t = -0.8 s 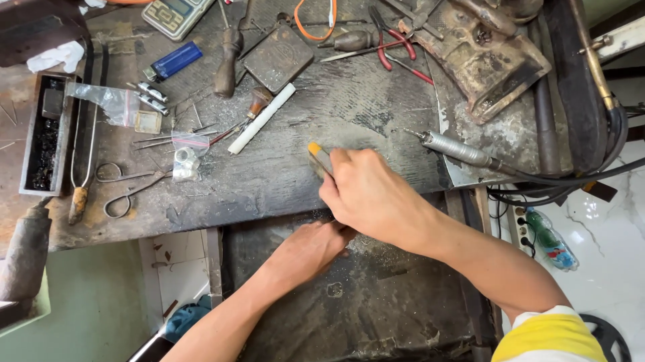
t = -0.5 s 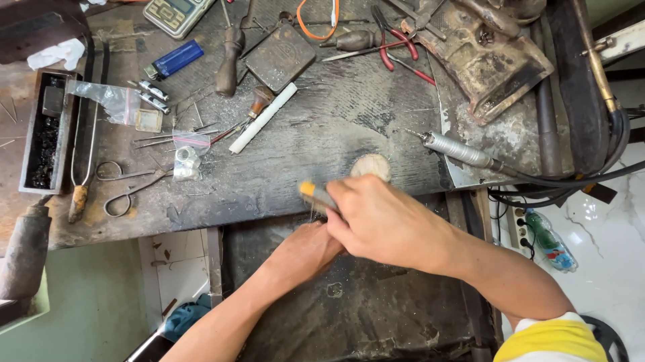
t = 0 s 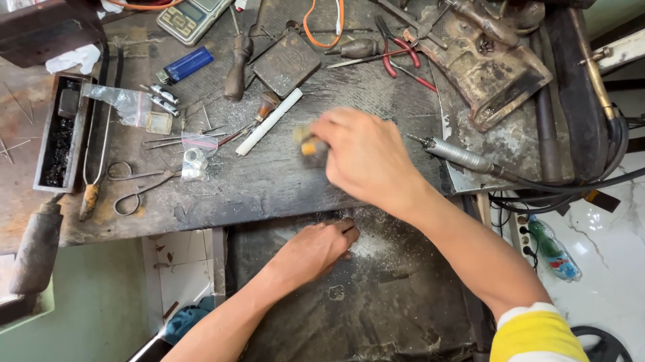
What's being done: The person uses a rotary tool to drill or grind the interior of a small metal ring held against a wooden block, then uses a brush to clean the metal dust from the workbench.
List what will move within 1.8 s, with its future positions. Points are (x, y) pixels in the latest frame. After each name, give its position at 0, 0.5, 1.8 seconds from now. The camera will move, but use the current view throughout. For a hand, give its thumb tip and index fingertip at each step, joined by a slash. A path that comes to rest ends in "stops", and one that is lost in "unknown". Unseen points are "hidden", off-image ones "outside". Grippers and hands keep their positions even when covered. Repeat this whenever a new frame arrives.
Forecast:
brush with yellow-edged handle: (310, 143) (279, 152) (269, 157)
right hand: (337, 144)/(317, 141) (312, 146)/(276, 155) (274, 159)/(267, 158)

